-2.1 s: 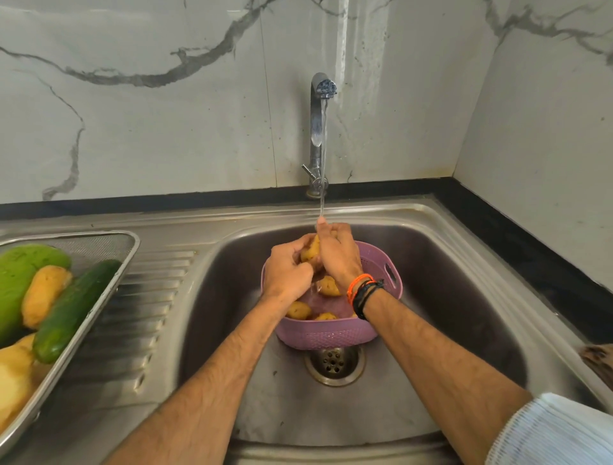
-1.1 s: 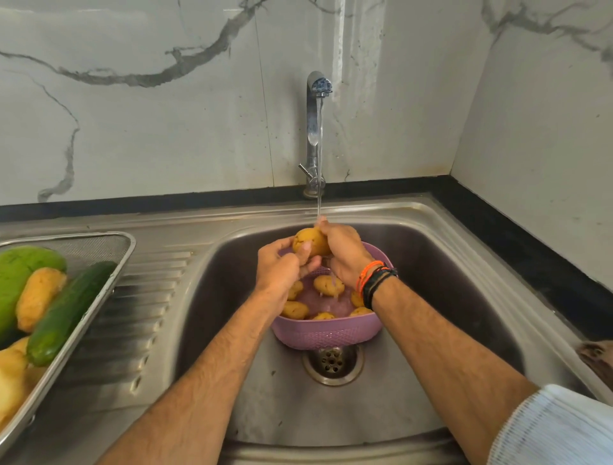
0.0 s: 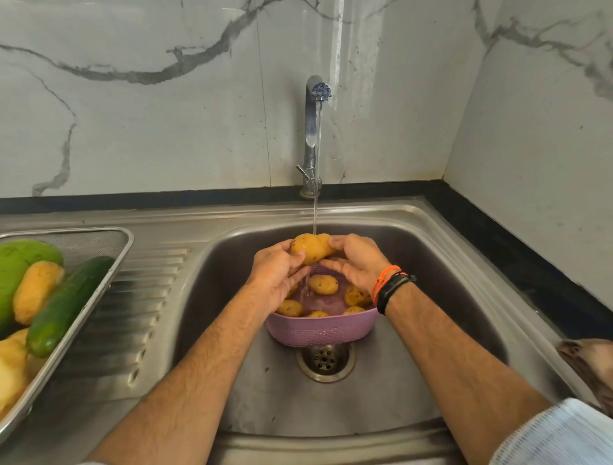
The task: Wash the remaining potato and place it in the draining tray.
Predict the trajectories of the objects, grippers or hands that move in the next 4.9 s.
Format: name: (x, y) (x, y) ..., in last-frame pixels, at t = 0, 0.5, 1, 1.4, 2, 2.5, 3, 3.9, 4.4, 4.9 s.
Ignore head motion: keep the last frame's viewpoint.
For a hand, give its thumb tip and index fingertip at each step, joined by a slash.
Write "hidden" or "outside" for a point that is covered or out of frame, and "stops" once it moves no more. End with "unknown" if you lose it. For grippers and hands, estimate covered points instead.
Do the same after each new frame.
large yellow potato: (312, 247) (270, 263) (253, 311) (250, 320) (100, 266) (17, 287) outside stops
left hand: (304, 258)/(303, 243) (311, 281)/(280, 262) (260, 357)/(261, 296) (251, 370)/(264, 306) (113, 319)/(97, 235) (39, 331)/(17, 265) (113, 266)/(91, 221) (315, 303)/(301, 278) stops
right hand: (328, 245)/(322, 240) (302, 247)/(287, 263) (283, 334)/(284, 313) (279, 335)/(282, 311) (156, 284)/(163, 269) (87, 300)/(97, 269) (171, 282)/(169, 260) (327, 286)/(332, 275) (319, 287)/(326, 280) (315, 280)/(323, 260)

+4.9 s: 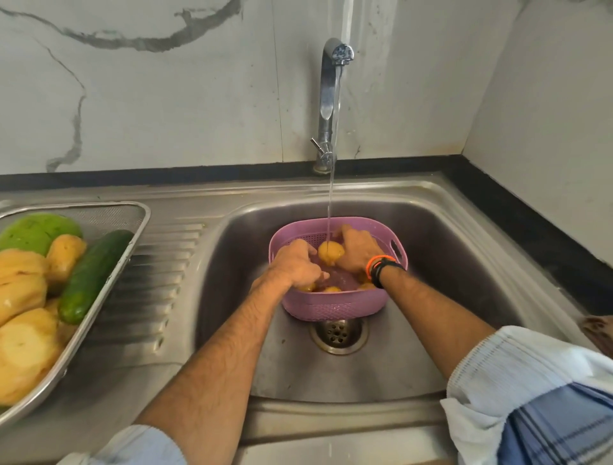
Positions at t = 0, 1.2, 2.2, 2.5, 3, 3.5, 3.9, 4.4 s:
small spotted yellow potato: (331, 252) (329, 213) stops
left hand: (329, 277)/(316, 254) (323, 209)/(321, 201) (323, 228)/(323, 207) (324, 226)/(321, 206) (326, 220)/(327, 199) (330, 224)/(336, 200) (333, 222)/(325, 200) (333, 221)/(322, 203)
right hand: (329, 256)/(337, 237) (331, 237)/(332, 193) (328, 233)/(329, 195) (328, 231)/(331, 194) (333, 222)/(331, 202) (329, 226)/(326, 211) (329, 230)/(325, 216) (326, 226)/(331, 191)

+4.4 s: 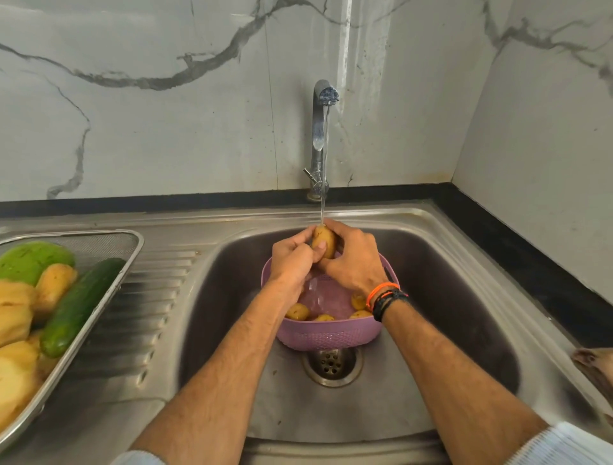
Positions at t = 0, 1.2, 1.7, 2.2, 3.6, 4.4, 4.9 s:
left hand: (324, 249)/(315, 230) (329, 244)/(313, 222) (323, 250)/(321, 227) (324, 251)/(311, 225) (311, 236)/(311, 230) (319, 240)/(321, 232) (312, 235)/(314, 228)
right hand: (317, 254)/(322, 219) (320, 255)/(319, 227) (312, 257)/(321, 223) (312, 257)/(314, 228) (313, 257)/(317, 226) (314, 251)/(316, 235) (312, 244)/(316, 224)

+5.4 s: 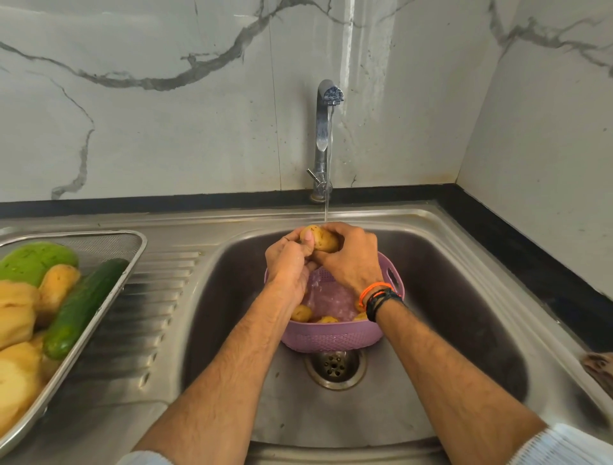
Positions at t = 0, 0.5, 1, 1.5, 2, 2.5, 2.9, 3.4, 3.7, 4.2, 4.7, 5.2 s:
left hand: (313, 236)/(313, 229) (310, 235)/(311, 226) (315, 232)/(314, 225) (315, 235)/(316, 227) (322, 242)/(309, 223) (322, 247)/(308, 223) (326, 243)/(310, 223) (324, 242)/(307, 222) (325, 243)/(310, 221) (325, 242)/(310, 221) (332, 246)/(316, 230) (332, 248)/(318, 233)
right hand: (310, 247)/(320, 227) (307, 240)/(323, 228) (309, 245)/(327, 224) (320, 250)/(327, 222) (317, 252)/(314, 227) (317, 254)/(310, 231) (315, 253)/(308, 229) (314, 251)/(308, 231) (314, 251)/(309, 231) (316, 251)/(309, 232) (326, 254)/(324, 229) (324, 253)/(324, 224)

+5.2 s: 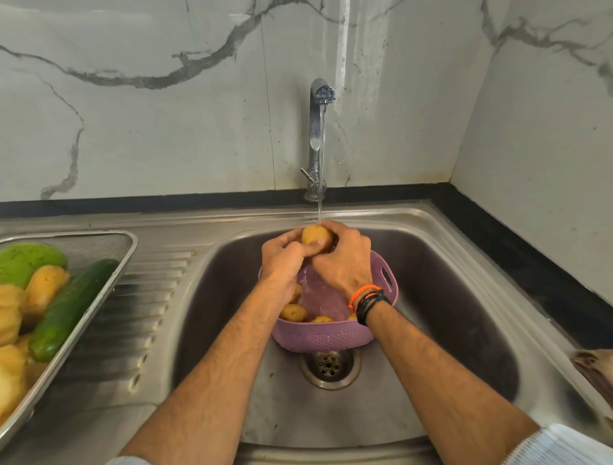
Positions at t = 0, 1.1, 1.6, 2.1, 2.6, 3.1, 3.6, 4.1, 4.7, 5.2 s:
left hand: (326, 247)/(312, 232) (324, 246)/(319, 228) (322, 241)/(319, 227) (324, 245)/(322, 226) (321, 247)/(324, 226) (334, 245)/(330, 223) (321, 247)/(311, 220) (318, 256)/(325, 223) (312, 243)/(309, 229) (311, 235)/(309, 236)
right hand: (317, 252)/(317, 223) (320, 253)/(312, 241) (315, 248)/(311, 233) (317, 251)/(312, 232) (312, 252)/(309, 230) (321, 254)/(314, 230) (317, 251)/(313, 237) (307, 261)/(307, 233) (312, 258)/(315, 223) (314, 248)/(319, 220)

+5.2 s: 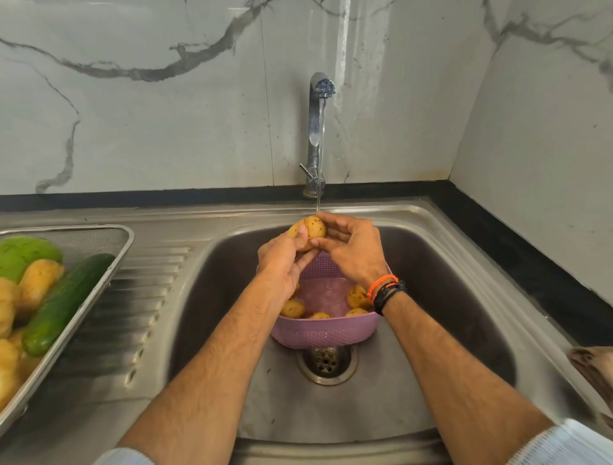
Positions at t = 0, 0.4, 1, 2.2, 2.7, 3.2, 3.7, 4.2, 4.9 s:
small spotted yellow potato: (307, 231) (304, 233) (309, 236) (312, 240) (309, 240) (315, 240) (325, 241) (327, 232) hidden
left hand: (309, 231)/(307, 232) (308, 233)/(306, 232) (313, 235)/(310, 236) (309, 239)/(309, 229) (307, 238)/(305, 227) (314, 240)/(308, 227) (311, 223)/(330, 230) (332, 226)/(340, 226) (331, 220)/(316, 210)
right hand: (312, 244)/(317, 216) (311, 243)/(316, 218) (313, 244)/(314, 216) (307, 263)/(317, 222) (307, 262)/(314, 223) (318, 259)/(316, 221) (319, 235)/(315, 232) (322, 236)/(319, 229) (323, 231)/(311, 228)

